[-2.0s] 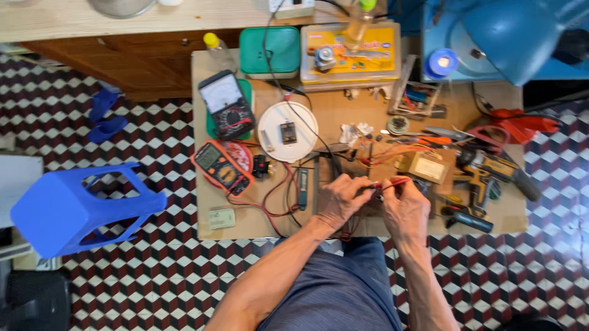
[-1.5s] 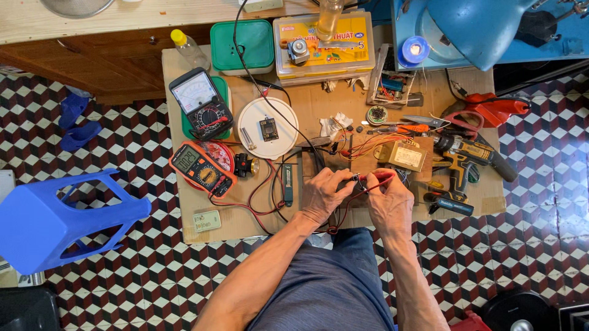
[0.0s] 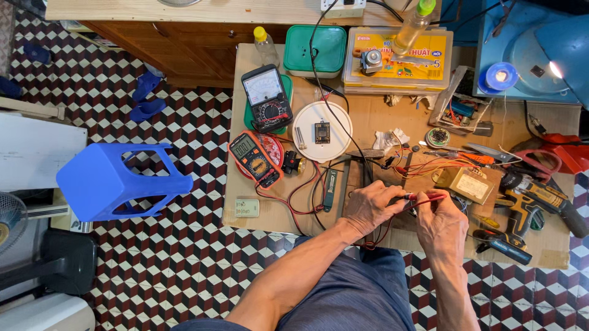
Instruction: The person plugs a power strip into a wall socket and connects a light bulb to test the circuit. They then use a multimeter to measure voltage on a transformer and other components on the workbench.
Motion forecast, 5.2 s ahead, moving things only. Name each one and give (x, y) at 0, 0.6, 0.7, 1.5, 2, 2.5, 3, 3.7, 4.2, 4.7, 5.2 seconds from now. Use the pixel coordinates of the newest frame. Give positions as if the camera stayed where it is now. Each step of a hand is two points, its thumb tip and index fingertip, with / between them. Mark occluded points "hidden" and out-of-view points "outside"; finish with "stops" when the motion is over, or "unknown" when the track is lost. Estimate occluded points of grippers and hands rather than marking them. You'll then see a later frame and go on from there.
red multimeter probe: (430, 196) (432, 196) (428, 196) (429, 197) (429, 197) (430, 197) (433, 198) (447, 232) (465, 272) (495, 282) (507, 263)
right hand: (422, 194)/(426, 196) (423, 193)/(426, 196) (423, 193)/(427, 194) (423, 195)/(427, 195) (421, 194)/(427, 195) (423, 194)/(429, 195) (428, 195)/(432, 197) (446, 237)/(451, 230) (456, 274)/(463, 262) (498, 286)/(498, 278) (512, 275)/(506, 263)

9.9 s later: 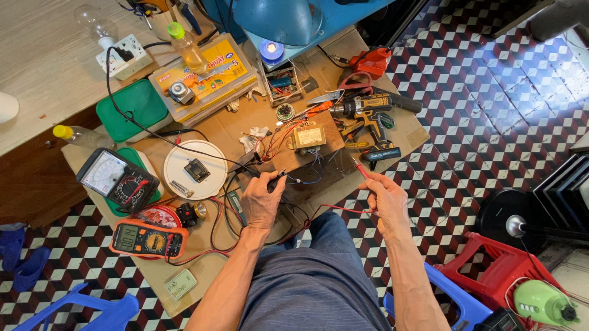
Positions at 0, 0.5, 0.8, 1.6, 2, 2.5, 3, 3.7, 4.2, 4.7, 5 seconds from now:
red multimeter probe: (364, 173) (367, 173) (399, 176) (337, 195) (318, 208) (258, 232) (292, 224) (309, 219) (307, 217) (311, 216) (319, 213)
black multimeter probe: (274, 181) (276, 181) (277, 182) (277, 184) (244, 199) (249, 225) (286, 222) (304, 217) (302, 216) (306, 216) (314, 212)
blue wire with white connector: (312, 181) (314, 181) (317, 182) (316, 181) (322, 171) stops
left hand: (283, 179)/(274, 175) (285, 178)/(275, 175) (286, 179)/(277, 175) (291, 184)/(277, 180) (254, 197)/(261, 199) (252, 219)/(269, 217) (252, 206)/(266, 210) (266, 175)/(256, 164) (227, 165)/(225, 162) (238, 143)/(233, 139) (249, 139)/(248, 128)
right hand: (370, 181)/(367, 174) (374, 181)/(370, 176) (396, 182)/(400, 173) (337, 209)/(339, 194) (321, 222)/(318, 207) (255, 245)/(252, 231) (287, 240)/(285, 239) (303, 235)/(299, 228) (301, 232)/(297, 229) (305, 231)/(302, 231) (312, 225)/(309, 225)

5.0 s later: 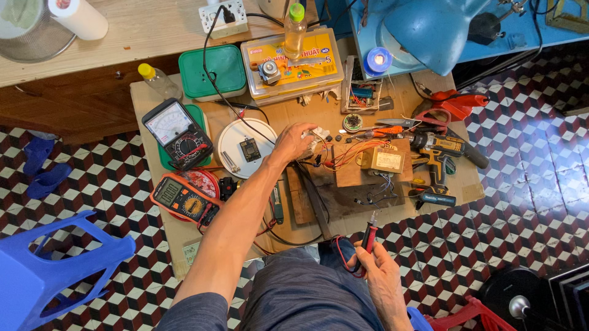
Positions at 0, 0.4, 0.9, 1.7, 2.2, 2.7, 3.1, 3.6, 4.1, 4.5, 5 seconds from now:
red multimeter probe: (371, 237) (369, 234) (365, 233) (363, 228) (365, 228) (364, 224) (367, 224) (367, 187) (361, 172) (359, 177) (369, 202)
black multimeter probe: (366, 234) (364, 232) (361, 231) (359, 226) (361, 227) (361, 221) (363, 221) (353, 176) (348, 164) (347, 172) (356, 200)
orange wire with white connector: (352, 146) (352, 146) (352, 146) (351, 146) (356, 144) (369, 140) (368, 138) (369, 130) (358, 134) (356, 143) (344, 142)
left hand: (313, 138)/(314, 126) (305, 145)/(304, 142) (306, 136)/(306, 134) (341, 174)/(333, 158) (350, 164)/(343, 155) (362, 158)/(355, 141) (358, 144)/(361, 126) (362, 126)/(365, 115) (358, 122)/(357, 111) (326, 177)/(335, 160) (324, 155)/(326, 149)
right hand: (362, 248)/(355, 245) (359, 245)/(353, 243) (356, 244)/(349, 244) (353, 241)/(346, 240) (356, 241)/(349, 243) (355, 235)/(349, 234) (358, 235)/(351, 234) (346, 188)/(348, 176) (338, 166)/(334, 163) (339, 174)/(336, 168) (350, 202)/(345, 193)

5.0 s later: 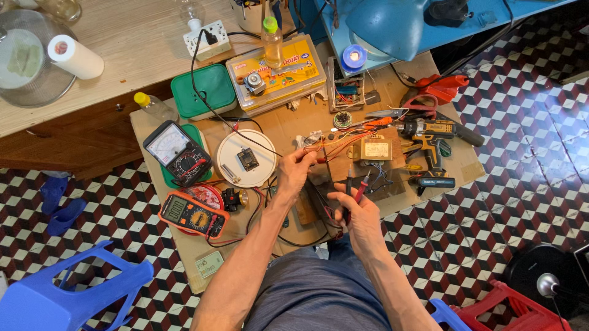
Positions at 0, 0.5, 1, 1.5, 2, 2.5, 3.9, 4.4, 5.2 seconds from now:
red multimeter probe: (361, 191) (370, 210) (382, 198) (377, 192) (365, 195) (371, 195) (370, 182) (369, 182) (355, 176)
black multimeter probe: (348, 191) (357, 204) (373, 189) (371, 180) (358, 189) (357, 188) (354, 180) (352, 179) (347, 177)
orange wire with white connector: (332, 139) (313, 128) (323, 172) (324, 179) (326, 166) (326, 162) stops
left hand: (314, 153)/(315, 147) (302, 161)/(303, 151) (334, 196)/(336, 185) (334, 195)/(330, 194) (342, 186)/(342, 186) (332, 176)/(332, 178) (330, 170)/(330, 167) (329, 170)/(331, 166) (334, 173)/(331, 167)
right hand: (341, 194)/(337, 186) (352, 212)/(346, 206) (358, 190)/(354, 185) (352, 188)/(348, 188) (345, 191)/(341, 191) (361, 196)/(361, 194) (360, 185)/(361, 188) (358, 182)/(359, 186) (352, 179)/(359, 184)

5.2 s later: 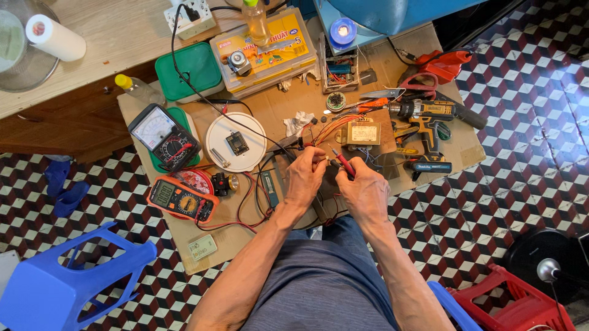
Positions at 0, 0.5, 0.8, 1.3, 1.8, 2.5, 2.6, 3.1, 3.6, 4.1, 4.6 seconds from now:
red multimeter probe: (345, 165) (337, 162) (332, 163) (353, 169) (340, 171) (333, 167) (326, 168) (334, 165) stops
black multimeter probe: (337, 166) (328, 173) (324, 178) (319, 177) (314, 175) (312, 177) (308, 178) (315, 176) stops
orange wire with white connector: (316, 144) (315, 147) (316, 144) (313, 150) (311, 149) (309, 151) (304, 152) (310, 153) (308, 151) (308, 151) (311, 147)
left hand: (325, 161)/(321, 154) (331, 171)/(330, 163) (329, 171)/(327, 166) (325, 171)/(323, 163) (323, 168)/(319, 163) (321, 169)/(317, 165) (316, 170)/(312, 166) (323, 173)/(317, 165) (322, 172)/(316, 165) (321, 173)/(316, 165) (321, 169)/(315, 164)
right hand: (342, 168)/(350, 173) (336, 168)/(346, 171) (334, 168)/(341, 174) (355, 172)/(358, 163) (339, 171)/(339, 165) (333, 168)/(334, 168) (328, 168)/(333, 171) (335, 169)/(340, 167) (334, 167)/(338, 165) (334, 168)/(337, 164) (331, 166)/(336, 169)

